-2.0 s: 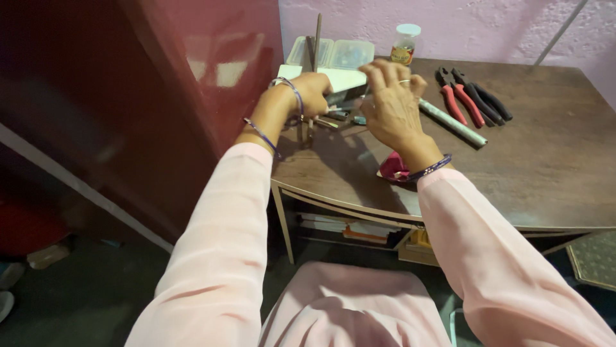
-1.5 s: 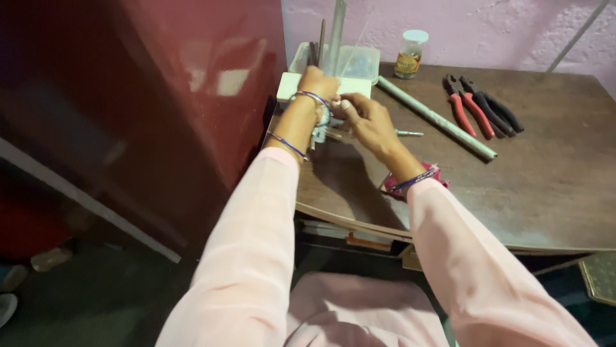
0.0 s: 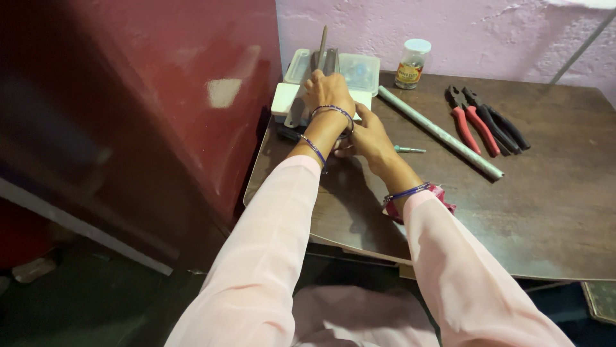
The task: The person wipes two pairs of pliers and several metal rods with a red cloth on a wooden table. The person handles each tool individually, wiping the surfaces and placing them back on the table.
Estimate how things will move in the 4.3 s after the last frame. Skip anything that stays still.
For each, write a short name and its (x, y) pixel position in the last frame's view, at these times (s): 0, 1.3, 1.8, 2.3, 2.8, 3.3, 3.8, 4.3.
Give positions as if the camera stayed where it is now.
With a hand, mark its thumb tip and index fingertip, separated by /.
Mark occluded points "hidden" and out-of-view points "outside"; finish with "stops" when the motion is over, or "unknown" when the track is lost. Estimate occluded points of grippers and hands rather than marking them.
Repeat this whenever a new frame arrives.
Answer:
silver metal pipe: (440, 132) (440, 132) (432, 134) (436, 132) (446, 129) (432, 127) (435, 135) (456, 112)
red cloth: (424, 200) (424, 200) (424, 200) (471, 194) (448, 143) (480, 158) (427, 130) (430, 130)
left hand: (344, 97)/(336, 88) (383, 157)/(390, 149) (397, 151)/(403, 144) (448, 197)/(438, 185) (407, 131)/(407, 122) (455, 165)/(480, 143) (402, 137)/(413, 110) (414, 138)/(419, 129)
right hand: (340, 119)/(346, 103) (422, 156)/(422, 145) (459, 165)/(465, 152) (454, 154)/(463, 149) (473, 151)/(464, 149) (495, 140)/(478, 145) (493, 148)/(479, 148) (516, 147)/(499, 148)

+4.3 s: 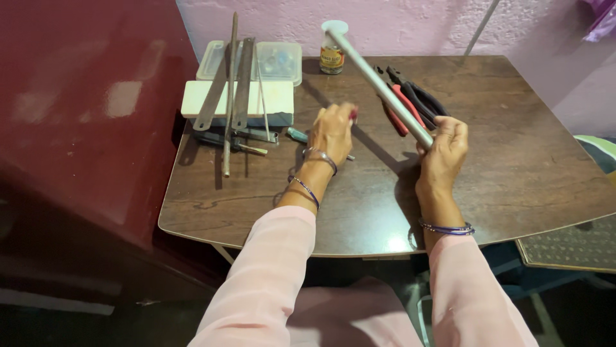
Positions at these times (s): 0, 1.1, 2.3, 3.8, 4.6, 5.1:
silver metal pipe: (382, 90) (357, 95) (355, 107) (371, 116) (371, 127) (376, 125)
red cloth: (352, 115) (378, 108) (363, 99) (373, 112) (366, 109) (372, 103)
left hand: (351, 120)/(355, 109) (364, 93)/(368, 86) (348, 85)/(353, 80) (368, 98)/(373, 93) (360, 92)/(362, 86) (359, 103)/(361, 86)
right hand: (448, 118)/(434, 121) (382, 145)/(378, 145) (381, 144)/(374, 152) (381, 139)/(370, 149) (386, 133)/(367, 141) (381, 130)/(373, 136)

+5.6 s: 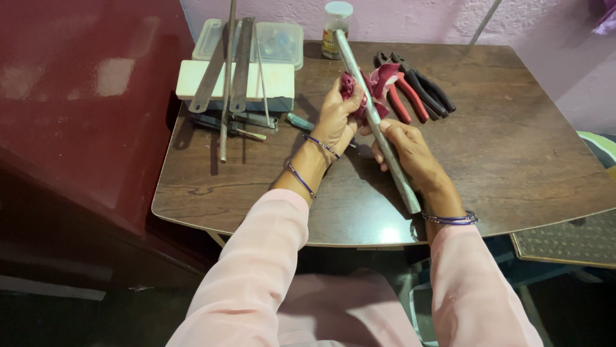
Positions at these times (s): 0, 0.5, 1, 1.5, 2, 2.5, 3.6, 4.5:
silver metal pipe: (375, 120) (371, 127) (368, 103) (384, 56) (420, 17) outside outside outside
red cloth: (372, 93) (351, 80) (362, 65) (391, 5) outside outside (415, 22) (435, 14)
left hand: (361, 83)/(363, 69) (336, 80)/(338, 72) (351, 63)/(340, 39) outside outside outside (416, 7)/outside (427, 28)/outside
right hand: (386, 123)/(365, 132) (381, 128)/(364, 140) (379, 107)/(359, 120) (395, 89)/(373, 101) (439, 45)/(435, 18) outside outside outside

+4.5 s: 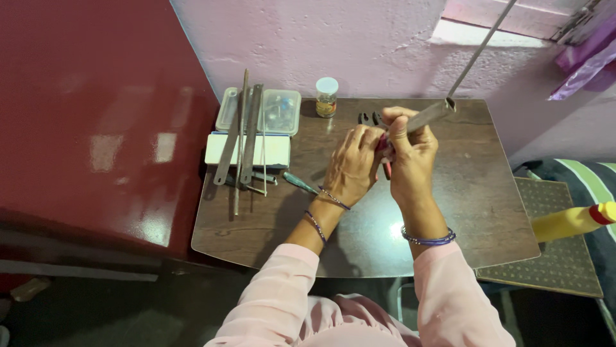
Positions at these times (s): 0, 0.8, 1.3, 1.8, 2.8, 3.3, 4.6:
silver metal pipe: (395, 135) (378, 147) (379, 149) (377, 148) (395, 135) (367, 126) (338, 139)
red cloth: (382, 146) (368, 154) (360, 160) (365, 158) (355, 202) (340, 155) (350, 143)
left hand: (378, 153)/(381, 134) (371, 165)/(369, 147) (359, 171)/(357, 157) (360, 168)/(362, 148) (365, 167)/(367, 176) (342, 149)/(341, 143) (360, 146)/(318, 128)
right hand: (400, 119)/(390, 117) (410, 131)/(391, 132) (383, 141)/(374, 140) (379, 143)/(376, 133) (377, 151)/(375, 138) (372, 151)/(364, 138) (356, 166)/(347, 176)

